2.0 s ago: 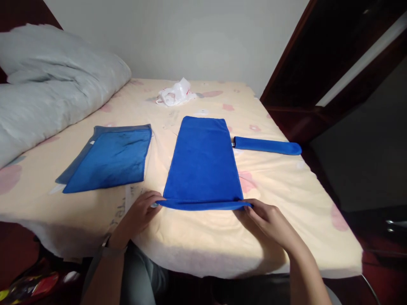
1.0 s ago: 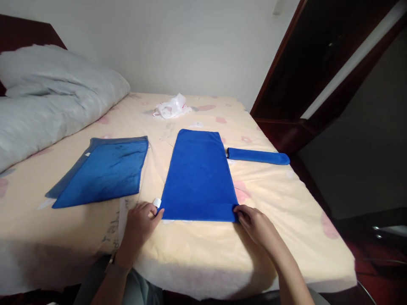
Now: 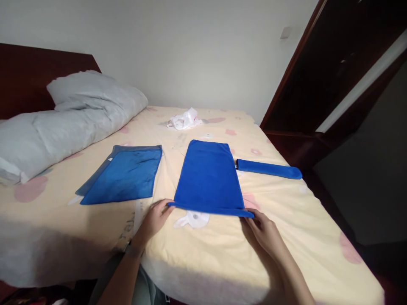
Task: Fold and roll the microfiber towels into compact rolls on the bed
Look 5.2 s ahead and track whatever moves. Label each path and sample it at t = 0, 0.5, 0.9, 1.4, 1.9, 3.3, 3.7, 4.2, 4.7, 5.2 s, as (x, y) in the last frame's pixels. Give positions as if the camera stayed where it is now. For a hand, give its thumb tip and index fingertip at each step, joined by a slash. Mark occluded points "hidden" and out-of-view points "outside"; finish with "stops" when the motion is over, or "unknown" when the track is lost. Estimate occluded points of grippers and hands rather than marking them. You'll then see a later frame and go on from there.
royal blue microfiber towel: (209, 177) (211, 184) (211, 184) (211, 183) (209, 184) (209, 187) (210, 187) (210, 186) (211, 186) (210, 181)
left hand: (172, 207)/(175, 203) (174, 210)/(172, 210) (175, 209)/(174, 202) (177, 209)/(171, 218) (173, 208)/(169, 206) (172, 208)/(169, 203) (176, 208)/(171, 213) (176, 201)/(170, 203) (174, 201)/(169, 198) (173, 206)/(178, 202)
right hand: (248, 215)/(243, 210) (250, 220)/(247, 216) (250, 218)/(251, 217) (250, 214)/(250, 218) (247, 213)/(249, 212) (248, 214)/(247, 217) (244, 212)/(246, 217) (247, 212)/(244, 211) (252, 223)/(242, 207) (246, 209)/(240, 207)

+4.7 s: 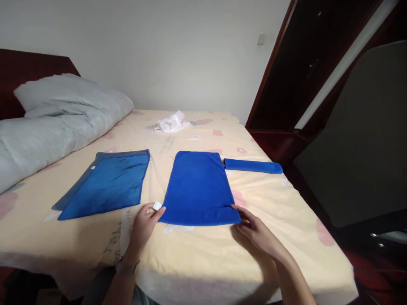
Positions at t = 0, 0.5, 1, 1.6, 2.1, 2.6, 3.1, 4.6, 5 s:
royal blue microfiber towel: (199, 188) (198, 183) (199, 193) (199, 186) (199, 198) (199, 196) (198, 203) (196, 207) (197, 210)
left hand: (163, 207)/(158, 205) (162, 212)/(167, 207) (164, 213)/(162, 214) (161, 214)/(165, 207) (162, 212)/(160, 209) (160, 213)/(163, 206) (160, 216)/(160, 206) (161, 218)/(163, 203) (159, 210)/(161, 201)
right hand: (239, 221)/(231, 206) (233, 208)/(229, 206) (237, 214)/(235, 212) (235, 212)/(231, 204) (240, 218)/(237, 209) (239, 216)/(235, 208) (235, 232)/(231, 212) (236, 224)/(230, 208) (242, 226)/(235, 213)

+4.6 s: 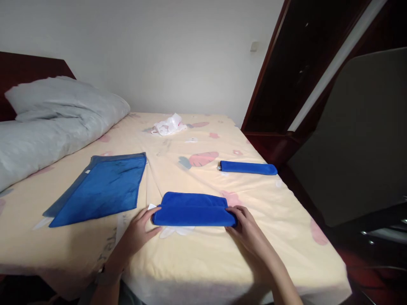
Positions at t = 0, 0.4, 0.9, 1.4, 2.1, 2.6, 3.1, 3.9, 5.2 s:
royal blue microfiber towel: (194, 210) (194, 213) (193, 203) (193, 199) (249, 159) (250, 165) stops
stained teal-blue microfiber towel: (104, 188) (104, 188) (104, 188) (104, 188) (104, 188) (104, 188) (114, 188) (122, 180) hidden
left hand: (159, 222)/(161, 207) (156, 213)/(158, 204) (162, 198)/(159, 203) (165, 191)/(158, 192) (226, 156)/(226, 152) (206, 164)/(206, 161) (89, 215)/(78, 214) (119, 210)/(123, 203) unknown
right hand: (233, 226)/(227, 210) (239, 228)/(232, 215) (228, 205)/(226, 207) (221, 200)/(225, 197) (279, 155)/(276, 155) unknown

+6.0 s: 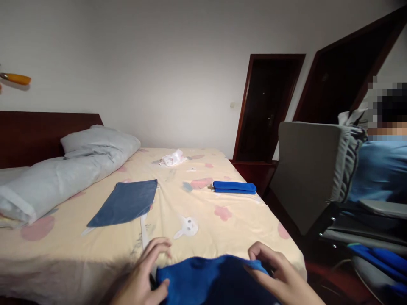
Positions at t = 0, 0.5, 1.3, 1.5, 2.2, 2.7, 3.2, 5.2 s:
stained teal-blue microfiber towel: (210, 281) (197, 273) (186, 269) (199, 279) (191, 206) (189, 128) (193, 202) (193, 199)
left hand: (173, 278)/(176, 261) (193, 249)/(192, 240) unknown
right hand: (243, 271)/(247, 272) (220, 295)/(220, 291) (216, 262)/(218, 268) (239, 267)/(239, 276) (232, 141)/(231, 148) (219, 102)/(216, 105) (221, 220)/(216, 224) (219, 220)/(216, 225)

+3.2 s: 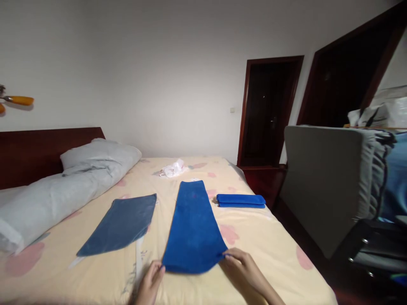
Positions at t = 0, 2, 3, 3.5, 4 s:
left hand: (166, 266)/(164, 270) (168, 251)/(166, 258) (168, 268)/(166, 269) (172, 260)/(169, 265) (172, 261)/(172, 261)
right hand: (227, 253)/(221, 256) (224, 251)/(222, 257) (226, 255)/(233, 266) (227, 255)/(233, 265) (231, 254)/(234, 255)

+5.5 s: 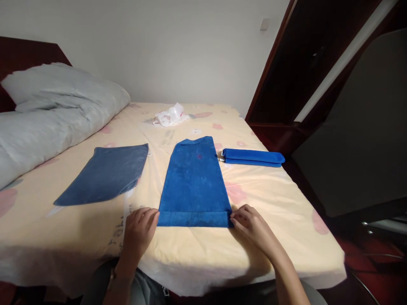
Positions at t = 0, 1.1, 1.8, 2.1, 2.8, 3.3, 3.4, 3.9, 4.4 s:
left hand: (158, 216)/(159, 212) (155, 210)/(156, 207) (161, 212)/(160, 213) (160, 214)/(157, 207) (156, 225)/(164, 214) (161, 206)/(160, 200) (159, 205)/(159, 199) (159, 211)/(157, 211) (161, 210)/(156, 209)
right hand: (233, 218)/(230, 219) (235, 209)/(228, 205) (229, 211)/(228, 215) (232, 217)/(229, 209) (233, 223)/(225, 214) (229, 206)/(226, 202) (230, 205)/(227, 202) (233, 207)/(232, 204) (230, 207)/(231, 201)

